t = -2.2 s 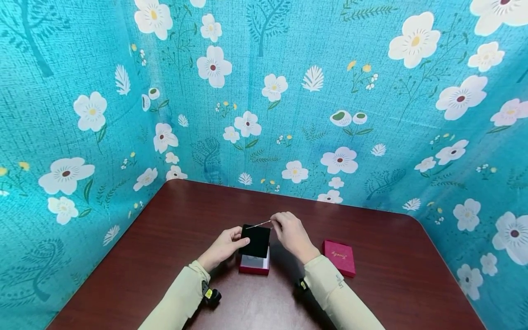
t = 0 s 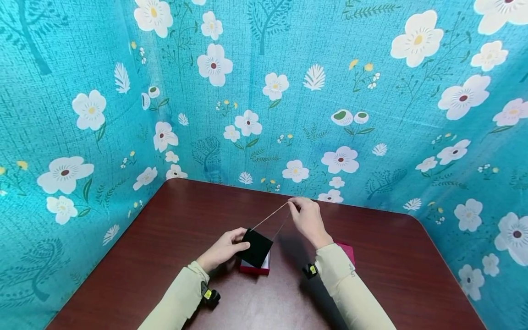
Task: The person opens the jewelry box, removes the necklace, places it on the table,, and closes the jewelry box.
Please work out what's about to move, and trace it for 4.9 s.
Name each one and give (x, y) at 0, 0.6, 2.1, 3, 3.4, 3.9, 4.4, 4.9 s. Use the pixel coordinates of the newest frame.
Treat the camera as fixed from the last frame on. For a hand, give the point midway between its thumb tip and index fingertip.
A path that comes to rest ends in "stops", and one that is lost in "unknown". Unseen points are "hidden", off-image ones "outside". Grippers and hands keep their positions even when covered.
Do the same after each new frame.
thin silver pendant necklace: (273, 214) (279, 211) (288, 216) (317, 217) (315, 223) (315, 216) (313, 225) (312, 227)
right hand: (293, 202) (302, 197) (320, 198) (329, 199) (319, 211) (312, 230) (305, 250) (304, 256)

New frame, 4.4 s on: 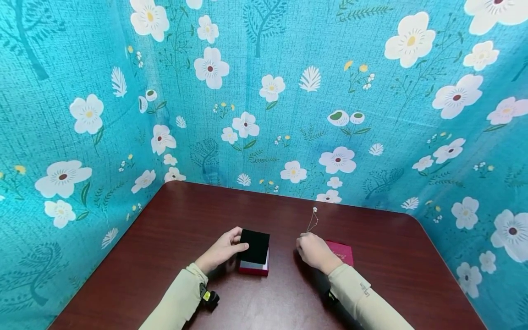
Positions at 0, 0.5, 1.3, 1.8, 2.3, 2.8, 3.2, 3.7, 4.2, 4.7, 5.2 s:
left hand: (252, 238) (253, 240) (253, 242) (250, 245) (253, 247) (252, 244) (252, 241) (251, 253) stops
right hand: (304, 250) (303, 257) (290, 248) (276, 235) (268, 240) (268, 240) (272, 241) (274, 242) (272, 243) (269, 245) (267, 243)

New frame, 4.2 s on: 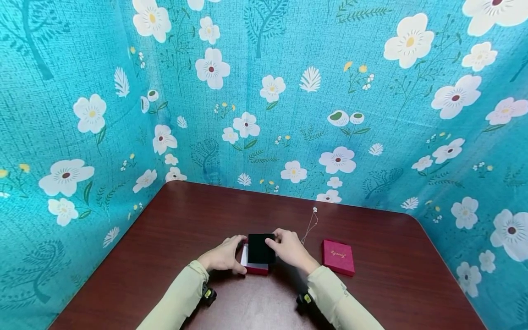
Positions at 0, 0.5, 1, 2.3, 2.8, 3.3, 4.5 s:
right hand: (272, 242) (269, 244) (267, 242) (266, 245) (266, 248) (266, 251) (264, 255)

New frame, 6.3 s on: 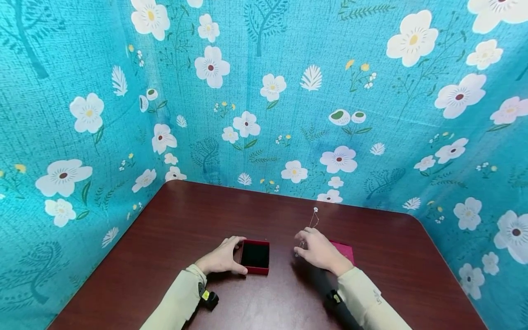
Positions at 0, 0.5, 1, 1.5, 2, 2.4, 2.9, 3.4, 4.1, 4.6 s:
red jewelry box lid with gold lettering: (344, 253) (344, 253) (344, 253) (335, 256) (336, 255) (334, 255) (326, 250) (315, 250) (299, 249) (285, 249)
right hand: (299, 246) (320, 249) (336, 255) (343, 261) (347, 260) (346, 262) (338, 257) (325, 255) (309, 252) (294, 252)

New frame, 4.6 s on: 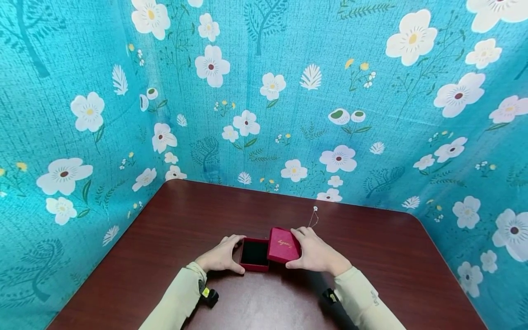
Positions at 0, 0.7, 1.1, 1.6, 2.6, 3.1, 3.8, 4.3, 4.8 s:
red jewelry box lid with gold lettering: (284, 246) (268, 249) (260, 251) (254, 253) stops
right hand: (294, 250) (277, 252) (269, 253) (262, 255) (263, 252) (262, 253) (265, 255) stops

